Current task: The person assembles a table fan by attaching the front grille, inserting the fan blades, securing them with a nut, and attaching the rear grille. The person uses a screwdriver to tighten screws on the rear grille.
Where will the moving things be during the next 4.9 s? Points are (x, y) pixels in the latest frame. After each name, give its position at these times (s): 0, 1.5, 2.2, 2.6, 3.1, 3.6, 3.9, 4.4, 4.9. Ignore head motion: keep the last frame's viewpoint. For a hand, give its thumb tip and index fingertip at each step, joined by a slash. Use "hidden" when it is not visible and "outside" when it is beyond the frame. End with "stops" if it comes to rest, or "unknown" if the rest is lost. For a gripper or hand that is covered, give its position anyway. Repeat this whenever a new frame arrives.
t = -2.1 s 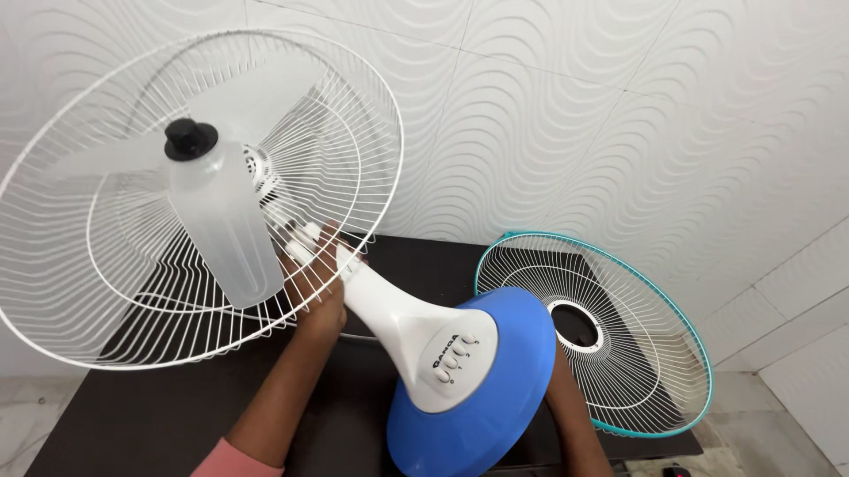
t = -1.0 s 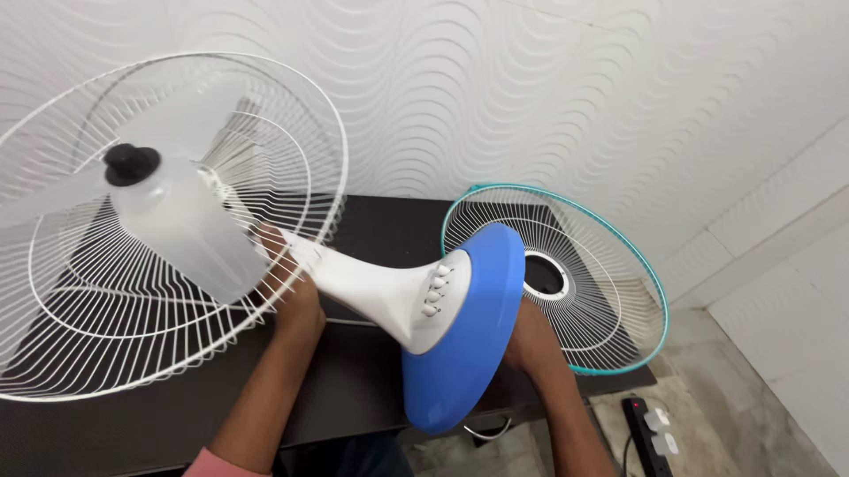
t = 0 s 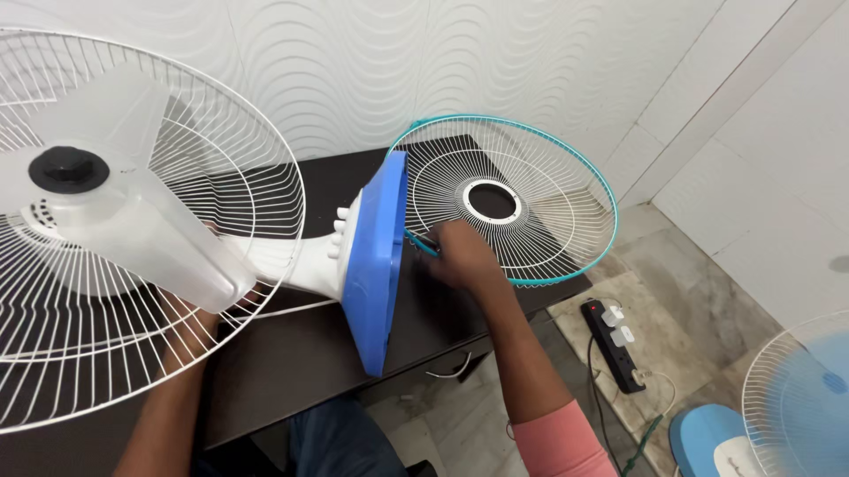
white table fan with blue base: (206, 249) (163, 256) (174, 256) stops
teal-rimmed fan grille: (501, 200) (501, 200) (501, 200) (490, 193) (515, 207) (562, 129) (542, 87) (472, 66) (137, 29)
green-handled screwdriver: (423, 241) (462, 234) (560, 228) (596, 236) (654, 249) (736, 268) (716, 275) (647, 263) (441, 204)
left hand: (193, 247)/(194, 236) (245, 282)/(226, 259) (253, 318)/(224, 282) (350, 418)/(308, 358) (531, 314)/(544, 250) (570, 268)/(562, 273) (558, 251)/(549, 256) (480, 247)/(469, 253) (140, 252)/(146, 263)
right hand: (421, 258)/(433, 254) (442, 235)/(459, 231) (541, 221)/(559, 210) (580, 246)/(572, 258) (616, 265)/(595, 268) (715, 235)/(668, 238) (734, 209)/(667, 217) (651, 198)/(593, 199) (368, 190)/(370, 233)

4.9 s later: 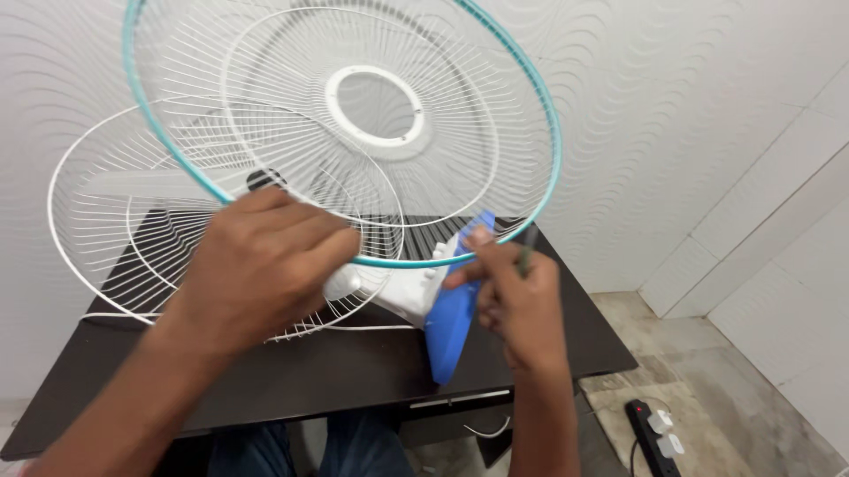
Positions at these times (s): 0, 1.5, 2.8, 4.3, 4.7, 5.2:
teal-rimmed fan grille: (356, 109) (305, 188) (265, 186) (274, 192) (270, 195) (269, 199)
green-handled screwdriver: (527, 249) hidden (448, 169) (455, 186) (454, 181) (462, 176)
left hand: (334, 241)/(336, 249) (78, 214)/(9, 225) (99, 127)/(104, 130) (142, 127)/(84, 86) (140, 146)/(73, 101) (128, 151)/(70, 116)
right hand: (477, 229)/(464, 264) (488, 148)/(486, 94) (424, 165)/(423, 174) (420, 183)/(411, 185) (425, 180)/(424, 172) (434, 176)/(429, 172)

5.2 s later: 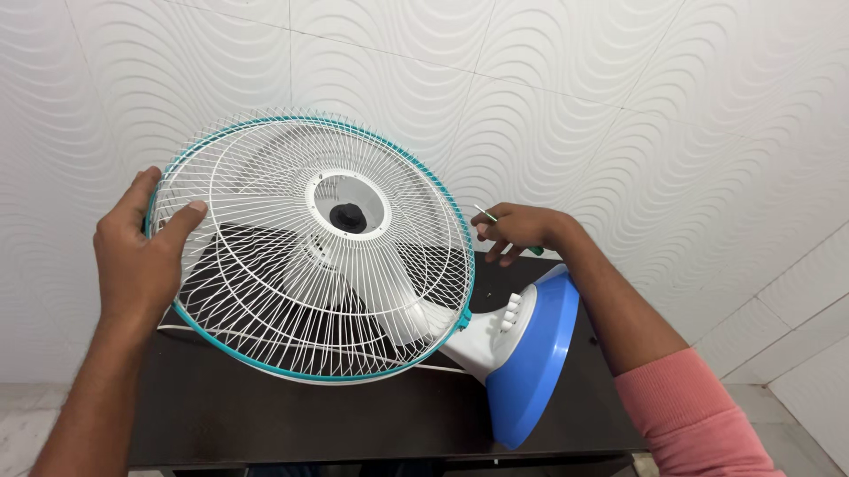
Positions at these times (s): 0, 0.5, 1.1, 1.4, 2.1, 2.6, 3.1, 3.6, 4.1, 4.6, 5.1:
teal-rimmed fan grille: (318, 244) (312, 243) (309, 229) stops
green-handled screwdriver: (511, 231) (527, 224) (629, 228) (593, 359) (577, 383) (572, 382) (548, 371) (562, 377) (549, 372) (564, 371) (576, 369)
left hand: (198, 207)/(152, 172) (178, 204)/(139, 177) (461, 362)/(461, 300) (555, 414)/(513, 307) (552, 395)/(528, 301) (550, 399)/(531, 307) (542, 394)/(527, 308) (540, 393)/(522, 308) (541, 396)/(522, 309) (544, 406)/(516, 308) (565, 432)/(592, 384)
right hand: (482, 230)/(476, 223) (496, 213)/(490, 216) (594, 213)/(585, 223) (588, 324)/(587, 325) (563, 380)/(559, 358) (562, 381)/(571, 372) (546, 367)/(548, 387) (554, 389)/(563, 371) (556, 377)/(555, 382) (569, 378)/(567, 371) (581, 373)/(582, 369)

